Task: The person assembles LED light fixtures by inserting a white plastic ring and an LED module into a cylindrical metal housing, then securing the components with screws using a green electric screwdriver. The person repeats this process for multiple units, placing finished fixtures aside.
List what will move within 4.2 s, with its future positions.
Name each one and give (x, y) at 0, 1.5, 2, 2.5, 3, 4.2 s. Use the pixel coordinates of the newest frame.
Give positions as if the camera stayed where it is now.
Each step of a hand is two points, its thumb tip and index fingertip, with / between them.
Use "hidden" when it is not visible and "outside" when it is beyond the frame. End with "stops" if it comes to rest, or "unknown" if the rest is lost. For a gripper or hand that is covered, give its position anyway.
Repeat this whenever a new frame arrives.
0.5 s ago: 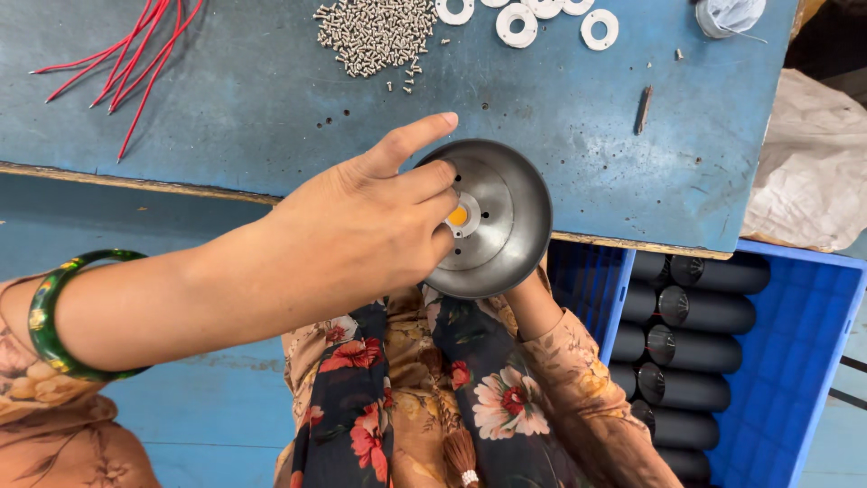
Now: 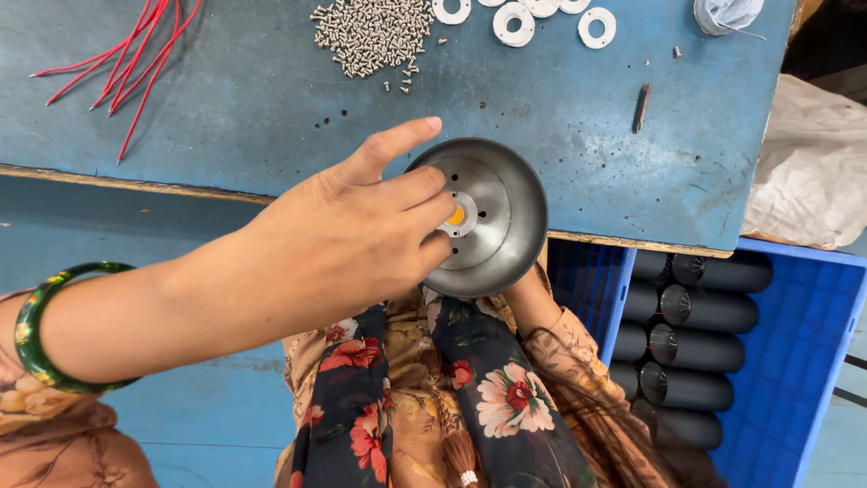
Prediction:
black cylindrical metal housing: (474, 218) (475, 215) (474, 209) (475, 206) (484, 201) (488, 186)
white plastic ring with LED module: (458, 214) (458, 219) (459, 223) (458, 208) (469, 204) (477, 190)
left hand: (398, 243)/(406, 242) (401, 243)/(413, 243) (403, 231)/(423, 235) (359, 77)/(348, 60) (352, 51)/(348, 36) (341, 58)/(328, 58)
right hand: (466, 286)/(496, 211) (458, 289)/(490, 213) (464, 286)/(498, 211) (458, 263)/(492, 184) (454, 260)/(484, 179) (467, 241)/(493, 168)

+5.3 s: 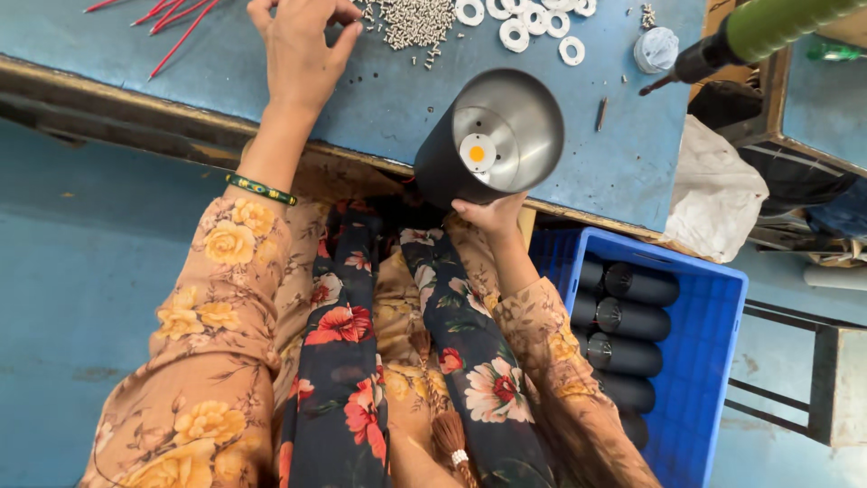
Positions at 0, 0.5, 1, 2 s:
left hand: (355, 28)/(352, 18) (358, 23)/(355, 10) (354, 23)/(352, 11) (369, 15)/(361, 10)
right hand: (453, 199)/(493, 151) (459, 198)/(499, 151) (455, 247)/(484, 216) (394, 253)/(401, 240)

